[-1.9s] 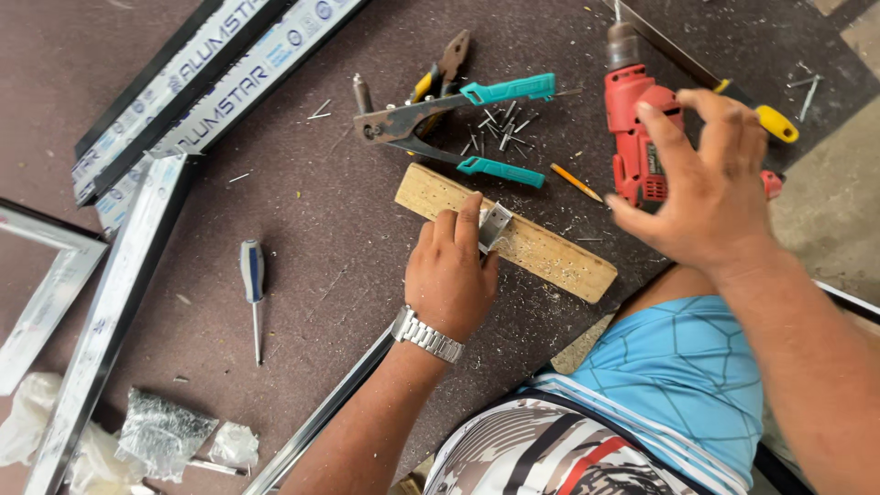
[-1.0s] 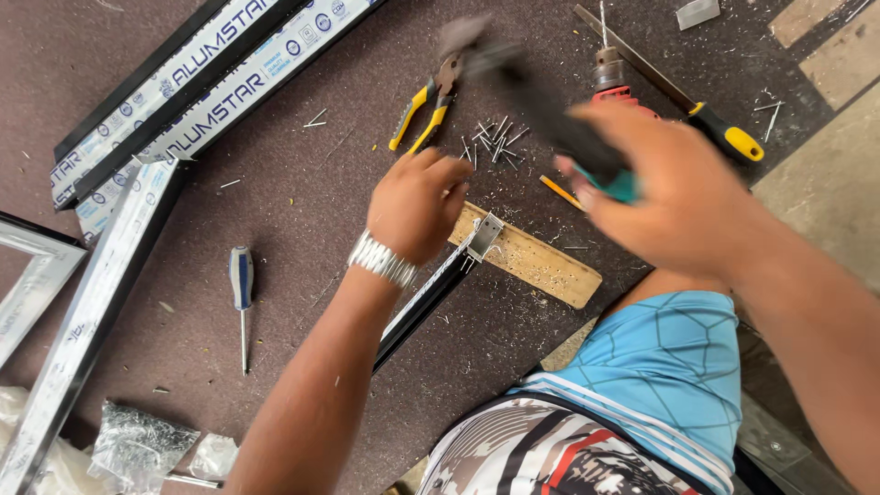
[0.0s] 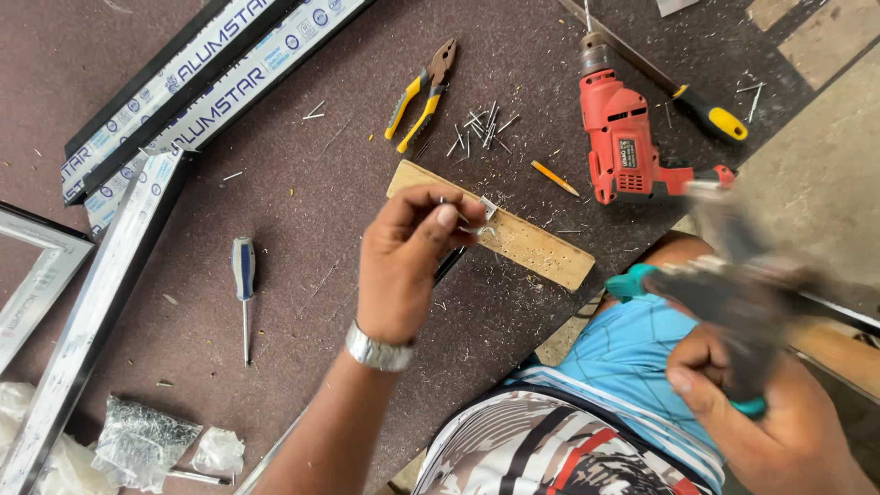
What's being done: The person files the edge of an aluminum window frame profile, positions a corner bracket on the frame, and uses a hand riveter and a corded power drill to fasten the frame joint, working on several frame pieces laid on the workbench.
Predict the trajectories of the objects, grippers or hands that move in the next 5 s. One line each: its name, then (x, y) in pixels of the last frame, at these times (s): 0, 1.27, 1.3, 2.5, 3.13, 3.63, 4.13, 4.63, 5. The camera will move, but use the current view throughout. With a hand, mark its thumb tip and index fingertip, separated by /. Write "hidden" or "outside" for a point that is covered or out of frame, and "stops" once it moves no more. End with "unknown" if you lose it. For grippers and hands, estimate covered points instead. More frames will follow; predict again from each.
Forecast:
hand riveter with teal handles: (722, 302) (532, 330) (532, 327) (556, 214) (554, 197) (556, 197) (633, 199) (615, 180) (600, 164)
long aluminum profile with corner bracket: (272, 461) (272, 461) (272, 461) (193, 390) (183, 381) (180, 394) (170, 452) (182, 474) (159, 475)
small silver rivet: (465, 228) (470, 270) (471, 269) hidden hidden hidden hidden hidden hidden
left hand: (448, 208)/(460, 194) (458, 265)/(467, 263) (456, 261)/(466, 260) (433, 224)/(417, 225) (447, 246)/(417, 223) (439, 249)/(420, 228) (452, 241)/(442, 234) (457, 230)/(448, 229) (447, 244)/(436, 228)
right hand: (675, 378)/(676, 367) (527, 383)/(512, 336) (524, 376)/(511, 339) (559, 239)/(550, 236) (548, 216)/(555, 215) (543, 225)/(570, 212) (609, 183)/(608, 211) unknown

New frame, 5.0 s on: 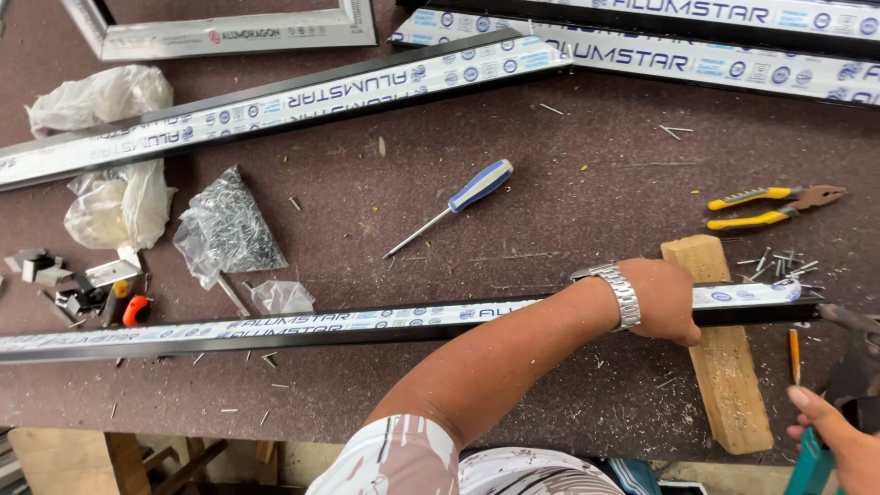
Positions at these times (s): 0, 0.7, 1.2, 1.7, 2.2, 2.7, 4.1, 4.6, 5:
hand riveter with teal handles: (853, 392) (851, 417) (857, 432) (835, 418) outside outside (801, 179) stops
long aluminum profile with corner bracket: (337, 327) (416, 333) (434, 339) (440, 341) (440, 349) (451, 362) (203, 412) (279, 378) (160, 301)
black aluminum profile with white film: (715, 63) (715, 63) (715, 63) (715, 63) (715, 63) (715, 63) hidden (671, 211) (635, 315)
left hand: (691, 342)/(668, 312) (683, 342)/(661, 301) (683, 343)/(661, 295) (680, 344)/(661, 298) (678, 346)/(661, 296) (671, 342)/(677, 292) (500, 306)/(505, 296) (506, 317)/(478, 257) (605, 339)/(531, 276)
right hand: (786, 375)/(795, 401) (791, 407)/(791, 422) (812, 424)/(815, 445) (775, 400)/(784, 419) (834, 413)/(837, 432) outside unknown

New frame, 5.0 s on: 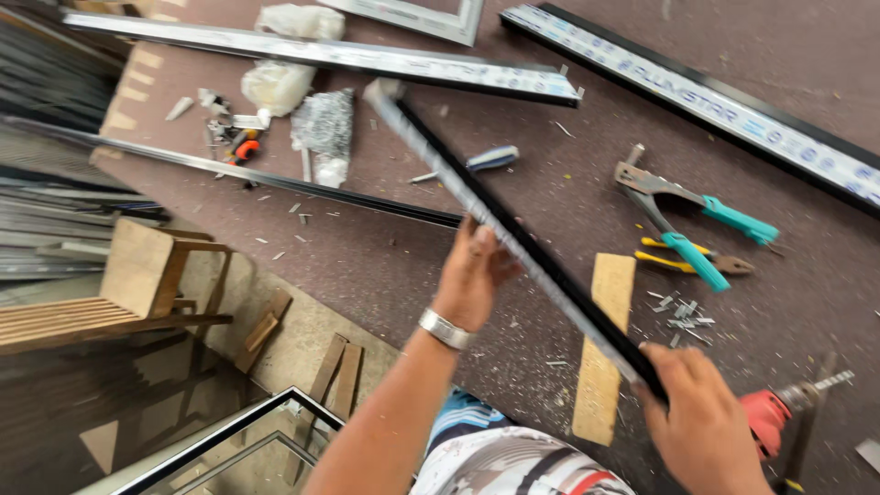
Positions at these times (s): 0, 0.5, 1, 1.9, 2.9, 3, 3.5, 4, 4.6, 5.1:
red power drill: (760, 419) (760, 419) (760, 419) (760, 419) (725, 432) (721, 433) (738, 446) outside outside outside
black aluminum profile with white film: (529, 254) (492, 252) (323, 186) (490, 376) (435, 340) (445, 330) (460, 317) (474, 315) (485, 313) (485, 313)
left hand: (488, 231)/(479, 205) (463, 257)/(458, 203) (56, 172)/(206, 98) (487, 390)/(503, 368) (485, 353)/(499, 326) (492, 348)/(507, 323) (555, 352)/(567, 307) (602, 374)/(590, 324) stops
right hand: (639, 389)/(649, 346) (599, 378)/(596, 317) (564, 370)/(566, 310) (644, 419)/(707, 345) (665, 453)/(789, 430) (656, 451)/(781, 430) (674, 467)/(782, 458) outside outside outside

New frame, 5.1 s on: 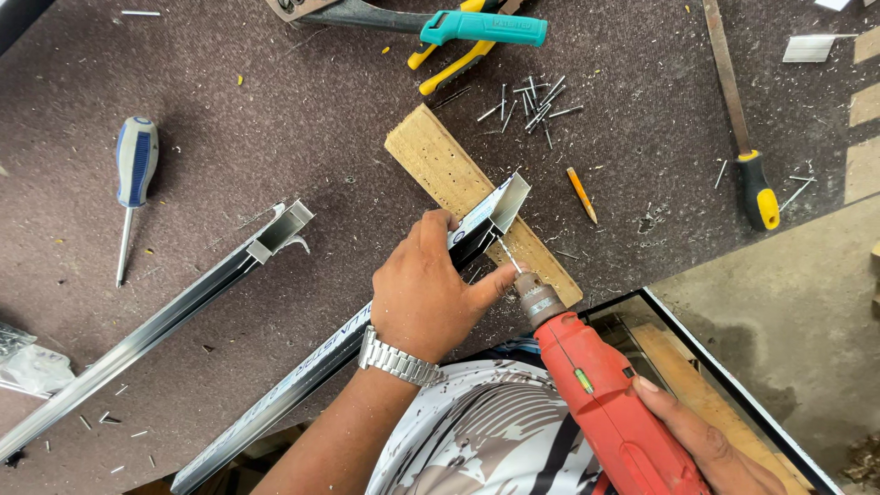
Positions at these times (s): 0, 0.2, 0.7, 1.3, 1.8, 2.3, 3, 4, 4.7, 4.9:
red power drill: (608, 406) (609, 408) (621, 413) (635, 412) (634, 404) (645, 411) (637, 416) (608, 398) (723, 378) (689, 351)
black aluminum profile with white film: (344, 346) (343, 347) (340, 336) (337, 334) (342, 328) (340, 330) (344, 330) (346, 332) (325, 360) (309, 381)
left hand: (516, 270)/(449, 224) (515, 271)/(451, 226) (515, 272)/(453, 228) (509, 264)/(452, 223) (486, 266)/(453, 221) (482, 268)/(452, 223) (476, 266)/(451, 221) (474, 268)/(451, 224) (482, 265)/(451, 216) (475, 278)/(438, 214)
right hand: (638, 467)/(646, 380) (646, 475)/(657, 386) (668, 486)/(666, 402) (687, 458)/(668, 394) (699, 397)/(670, 418) (713, 476)/(689, 394) outside/(669, 392) (644, 461)/(642, 371) (773, 442)/(737, 337) (723, 407)/(695, 313)

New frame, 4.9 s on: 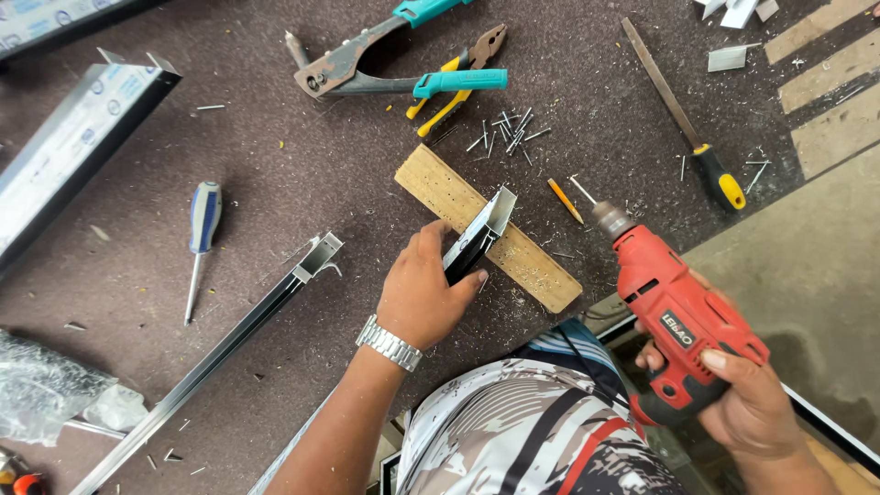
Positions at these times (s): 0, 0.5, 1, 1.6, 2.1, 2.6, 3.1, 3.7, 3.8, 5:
red power drill: (681, 319) (663, 326) (682, 329) (653, 381) (646, 387) (646, 396) (649, 393) (652, 396) (653, 397) (688, 395)
black aluminum profile with white film: (351, 378) (353, 406) (353, 377) (330, 398) (349, 374) (362, 366) (364, 363) (365, 355) (366, 356) (372, 354)
left hand: (482, 277)/(445, 229) (462, 300)/(429, 263) (482, 291)/(428, 220) (477, 266)/(458, 249) (508, 257)/(473, 237) (532, 253)/(477, 238) (534, 258)/(479, 243) (537, 259)/(480, 246) (537, 259)/(480, 246) (512, 280)/(487, 251)
right hand: (714, 359)/(681, 287) (697, 363)/(665, 290) (706, 371)/(685, 293) (678, 456)/(673, 345) (670, 459)/(674, 346) (665, 464)/(675, 356) (681, 456)/(673, 354) (693, 445)/(673, 360) (693, 438)/(679, 355) (743, 466)/(720, 353)

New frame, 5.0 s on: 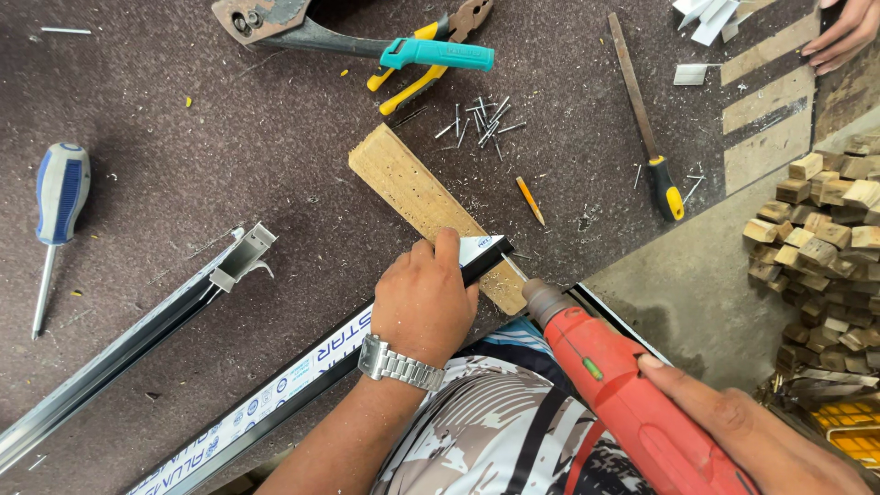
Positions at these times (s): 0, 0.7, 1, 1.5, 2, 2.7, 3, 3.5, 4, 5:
red power drill: (635, 401) (621, 405) (620, 404) (648, 406) (624, 405) (620, 404) (619, 404) (617, 407) (621, 405) (609, 408)
left hand: (473, 285)/(449, 253) (471, 284)/(448, 250) (470, 282)/(446, 251) (480, 280)/(446, 252) (512, 276)/(446, 254) (508, 269)/(445, 259) (509, 268)/(445, 258) (509, 268)/(446, 260) (486, 278)/(445, 251) (469, 282)/(445, 255)
right hand: (681, 467)/(666, 363) (669, 469)/(654, 372) (669, 479)/(653, 368) (681, 477)/(666, 367) (661, 471)/(659, 376) (657, 454)/(644, 372) (661, 453)/(642, 377) (661, 457)/(642, 378) (659, 463)/(650, 371) (652, 494)/(632, 361)

